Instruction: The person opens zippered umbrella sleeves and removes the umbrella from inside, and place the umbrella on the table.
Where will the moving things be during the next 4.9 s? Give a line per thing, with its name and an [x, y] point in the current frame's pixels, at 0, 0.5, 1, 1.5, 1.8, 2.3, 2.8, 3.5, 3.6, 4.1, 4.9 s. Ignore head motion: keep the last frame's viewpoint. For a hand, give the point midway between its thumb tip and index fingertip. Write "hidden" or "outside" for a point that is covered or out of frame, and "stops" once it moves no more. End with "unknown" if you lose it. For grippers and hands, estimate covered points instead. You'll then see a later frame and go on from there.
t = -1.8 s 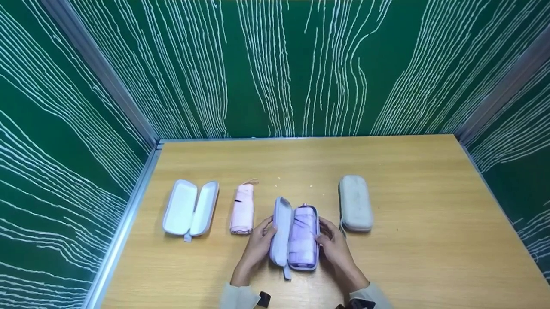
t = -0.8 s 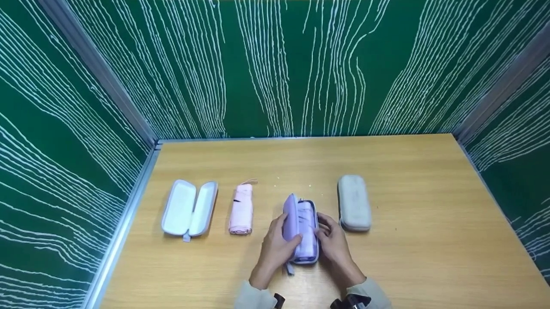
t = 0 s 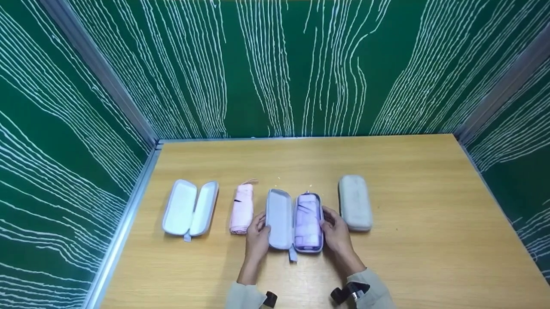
purple zippered umbrella case: [294, 221] [293, 217] [290, 213] [289, 210] [287, 207] [287, 206] [286, 206] [285, 205] [286, 206] [282, 206] [281, 205]
purple folded umbrella: [308, 221] [307, 217] [305, 212] [304, 209] [302, 206] [301, 206] [300, 205] [300, 205] [300, 204] [305, 198] [319, 201]
left hand: [278, 217] [276, 217] [274, 214] [271, 211] [270, 209] [271, 207] [274, 206] [275, 205] [275, 205] stops
right hand: [333, 212] [332, 207] [331, 203] [329, 200] [327, 198] [319, 199] [310, 203] [310, 199] [310, 199] [320, 193] [334, 195]

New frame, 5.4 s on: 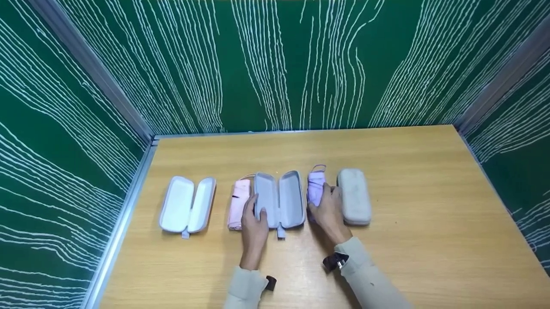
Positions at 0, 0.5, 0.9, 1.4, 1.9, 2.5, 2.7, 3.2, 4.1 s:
left hand: [270, 200] [271, 198] [282, 201] [320, 206] [350, 208] [362, 217] [363, 217] [371, 215] [380, 214]
right hand: [329, 191] [329, 192] [334, 197] [352, 206] [365, 217] [370, 218] [370, 217] [379, 219] [375, 229]

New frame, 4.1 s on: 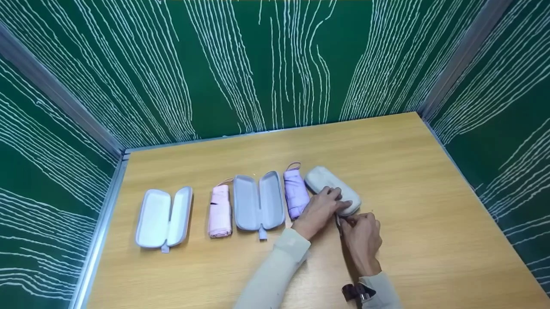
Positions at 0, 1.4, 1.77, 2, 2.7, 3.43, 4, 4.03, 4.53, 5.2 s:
right hand: [353, 219] [359, 216] [365, 217] [366, 217] [370, 212] [373, 210] [377, 207] [377, 207] [376, 204] [374, 201]

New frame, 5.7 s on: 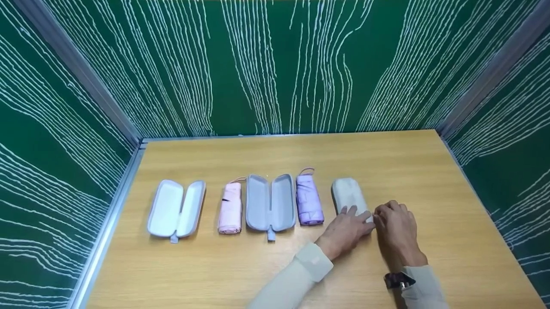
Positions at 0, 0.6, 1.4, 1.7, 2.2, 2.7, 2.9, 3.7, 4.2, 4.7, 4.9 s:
grey zippered umbrella case: [352, 205] [353, 206] [357, 211] [357, 211] [359, 214] stops
right hand: [386, 213] [386, 212] [390, 210] [390, 209] [397, 207] [400, 206] [401, 206] [400, 203] [400, 205] stops

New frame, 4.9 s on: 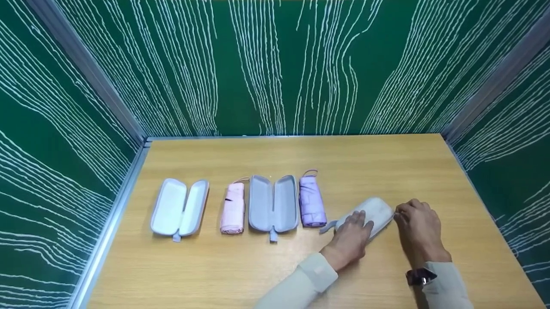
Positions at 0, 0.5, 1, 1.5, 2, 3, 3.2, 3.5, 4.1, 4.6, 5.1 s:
right hand: [407, 211] [409, 207] [406, 208] [407, 210] [404, 207] [399, 206] [397, 205] [393, 206] [388, 209] [381, 209] [375, 209]

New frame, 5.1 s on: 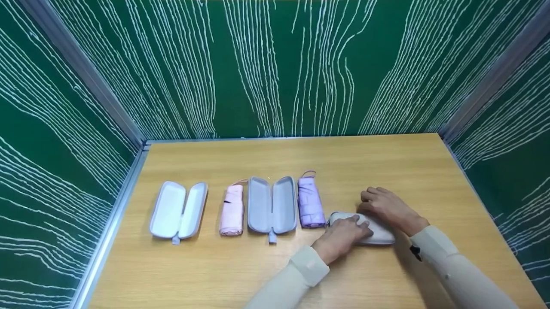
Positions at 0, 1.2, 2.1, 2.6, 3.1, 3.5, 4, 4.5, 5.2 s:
left hand: [373, 234] [371, 235] [373, 231] [375, 230] [376, 225] [371, 218] [362, 214] [356, 212] [349, 214]
right hand: [373, 209] [366, 208] [401, 214] [401, 224] [394, 225] [392, 226] [391, 226] [398, 225] [404, 220]

